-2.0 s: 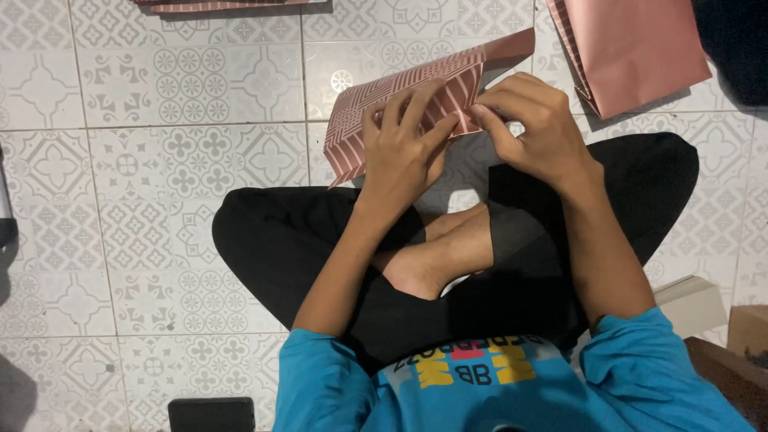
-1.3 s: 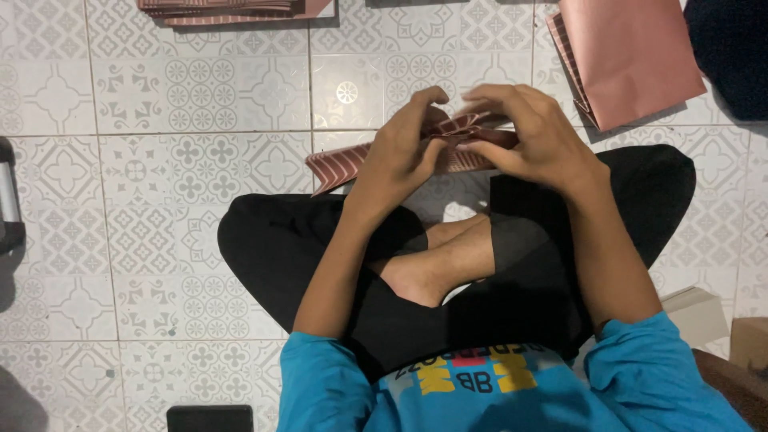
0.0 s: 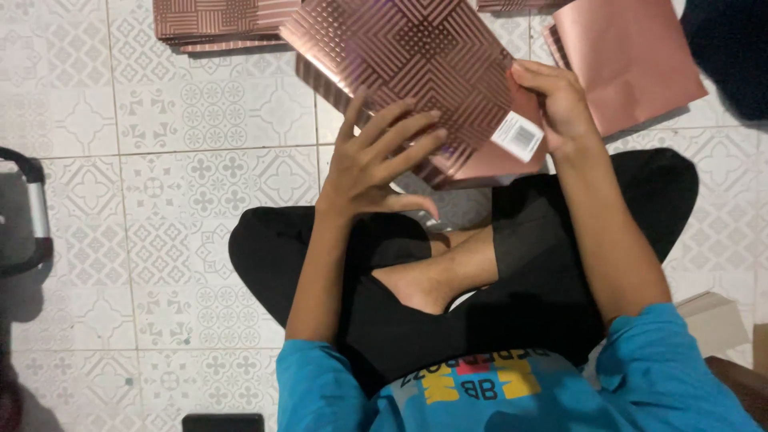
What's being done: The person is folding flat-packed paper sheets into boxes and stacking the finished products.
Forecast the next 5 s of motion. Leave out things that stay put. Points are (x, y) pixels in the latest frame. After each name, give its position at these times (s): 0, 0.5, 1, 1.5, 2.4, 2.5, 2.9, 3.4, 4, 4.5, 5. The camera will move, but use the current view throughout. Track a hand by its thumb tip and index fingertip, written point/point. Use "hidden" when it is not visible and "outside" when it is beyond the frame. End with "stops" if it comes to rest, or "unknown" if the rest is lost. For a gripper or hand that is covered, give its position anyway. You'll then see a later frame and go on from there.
rose-gold patterned paper bag: (414, 84) (389, 134) (383, 141) (389, 150) (401, 142) (401, 142) (401, 147) (400, 150) (402, 156) (395, 151) (448, 61)
left hand: (446, 218)/(445, 133) (444, 173)/(425, 117) (441, 168)/(436, 101) (453, 162)/(443, 94) (460, 183)/(437, 107) (455, 169)/(434, 112) (445, 170)/(433, 113) (437, 168)/(431, 107) (431, 155)/(438, 115) (415, 144)/(435, 109) (408, 128)/(323, 97)
right hand: (521, 76)/(507, 63) (466, 119)/(459, 98) (460, 129)/(458, 130) (454, 129)/(453, 126) (461, 134)/(457, 125) (461, 135)/(455, 125) (456, 139)/(451, 132) (455, 139)/(449, 131) (447, 150)/(452, 132) (452, 143)/(444, 135) (524, 83)/(523, 60)

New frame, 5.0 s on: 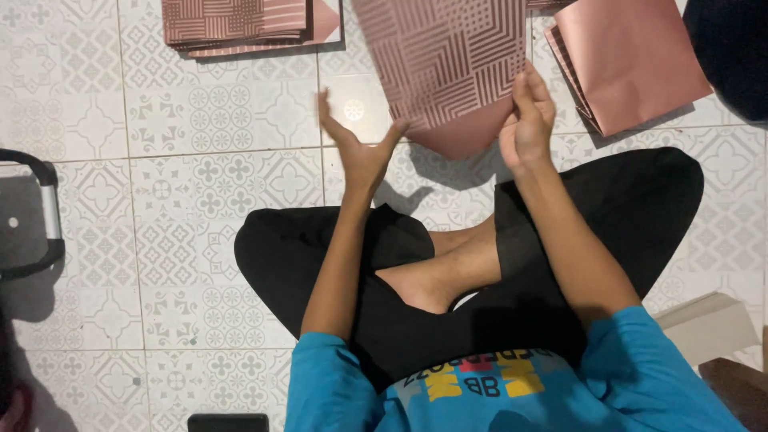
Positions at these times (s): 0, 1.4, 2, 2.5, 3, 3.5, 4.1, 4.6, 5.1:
rose-gold patterned paper bag: (446, 60) (420, 110) (418, 114) (415, 113) (419, 112) stops
left hand: (407, 125)/(325, 95) (393, 145)/(397, 120) (402, 149)/(402, 136) (389, 177)/(396, 152) (389, 175)/(398, 153) (389, 152)/(382, 136) (410, 131)/(406, 108) (396, 138)/(405, 104) (398, 141)/(398, 109)
right hand: (521, 81)/(520, 59) (457, 132)/(463, 102) (455, 197)/(434, 137) (461, 172)/(446, 142) (465, 152)/(456, 145) (462, 134)/(461, 119) (445, 127)/(438, 113) (450, 133)/(438, 112) (422, 141)/(438, 98)

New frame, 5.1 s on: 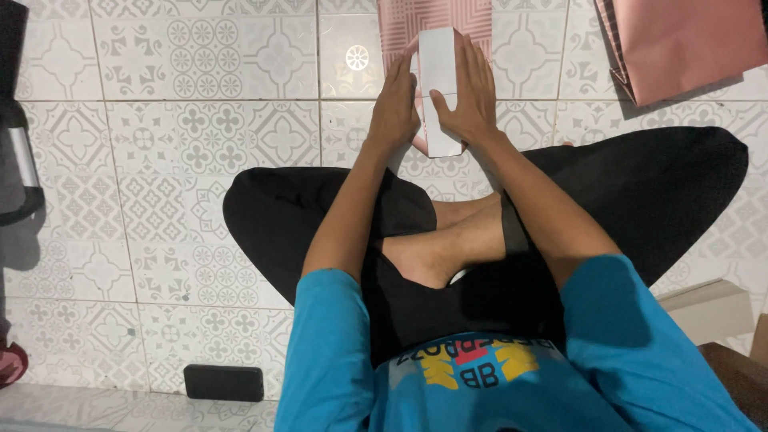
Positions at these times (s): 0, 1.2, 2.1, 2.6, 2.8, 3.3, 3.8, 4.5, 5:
rose-gold patterned paper bag: (437, 62) (437, 59) (442, 57) (444, 60) (446, 58) (444, 59) (448, 63) (448, 50) (437, 41)
left hand: (410, 91)/(412, 53) (394, 90)/(400, 49) (426, 127)/(419, 95) (421, 126)/(423, 97) (415, 130)/(432, 105) (420, 124)/(430, 101) (421, 139)/(421, 120) (425, 111)/(433, 82) (439, 88)/(446, 84)
right hand: (436, 93)/(459, 41) (480, 72)/(463, 27) (440, 122)/(425, 96) (474, 129)/(458, 88) (497, 116)/(484, 79) (475, 148)/(465, 93) (483, 135)/(478, 113) (485, 104)/(488, 96) (472, 95)/(458, 69)

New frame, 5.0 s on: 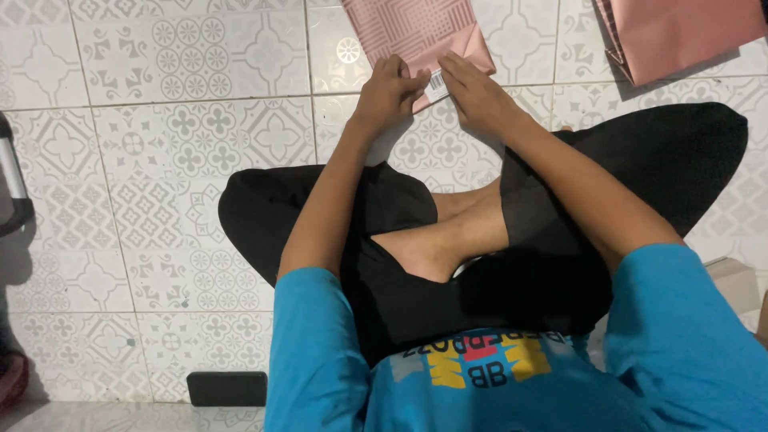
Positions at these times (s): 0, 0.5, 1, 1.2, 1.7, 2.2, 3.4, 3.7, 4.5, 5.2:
rose-gold patterned paper bag: (418, 38) (425, 44) (421, 34) (412, 33) (414, 27) (409, 17) outside outside outside outside
left hand: (422, 85)/(428, 81) (423, 94)/(429, 77) (432, 108)/(429, 80) (428, 119)/(428, 78) (425, 118)/(427, 76) (418, 94)/(419, 67) (383, 49)/(368, 52) outside outside outside
right hand: (454, 92)/(440, 66) (442, 94)/(442, 54) (416, 118)/(436, 41) (453, 99)/(480, 13) (498, 75)/(506, 13) (449, 56)/(498, 1) (456, 43)/outside outside outside outside

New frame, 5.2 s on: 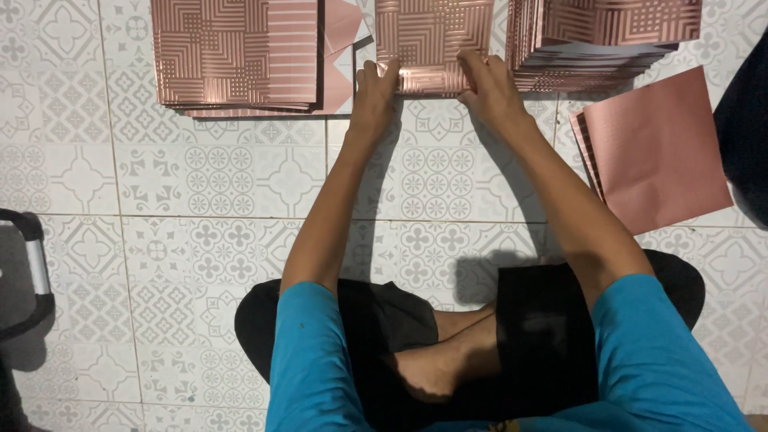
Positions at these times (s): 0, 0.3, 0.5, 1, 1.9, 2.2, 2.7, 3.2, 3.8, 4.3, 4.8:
left hand: (392, 87)/(398, 60) (401, 91)/(408, 47) (397, 91)/(409, 58) (410, 119)/(408, 68) (407, 105)/(401, 83) (398, 101)/(408, 60) (407, 101)/(408, 60) (413, 79)/(400, 79) (419, 77)/(418, 36) stops
right hand: (466, 96)/(460, 53) (468, 110)/(462, 45) (467, 110)/(463, 56) (446, 112)/(466, 67) (464, 107)/(463, 65) (466, 102)/(465, 63) (455, 112)/(465, 60) (438, 82)/(453, 59) (422, 72)/(431, 30) (422, 76)/(429, 39) (421, 75)/(430, 37)

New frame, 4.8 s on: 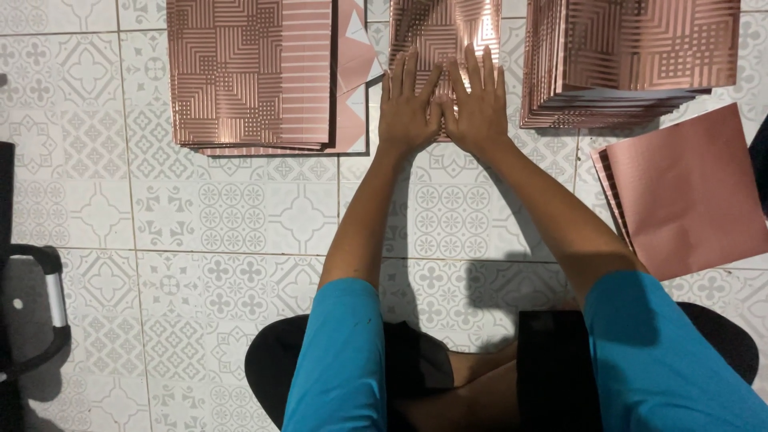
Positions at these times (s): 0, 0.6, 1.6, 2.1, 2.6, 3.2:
rose-gold patterned paper bag: (444, 65) (442, 64) (450, 53) (472, 37) stops
flat rose-gold patterned paper sheet: (250, 67) (250, 67) (250, 67) (250, 67) (250, 67) (235, 53)
left hand: (439, 101)/(438, 60) (441, 97)/(445, 70) (442, 135)/(442, 101) (295, 154)/(288, 139) (282, 164)/(238, 139) (305, 164)/(267, 131)
right hand: (442, 96)/(452, 57) (447, 99)/(444, 77) (448, 105)/(447, 86) (361, 142)/(357, 122) (292, 115)/(317, 75) (295, 93)/(312, 68)

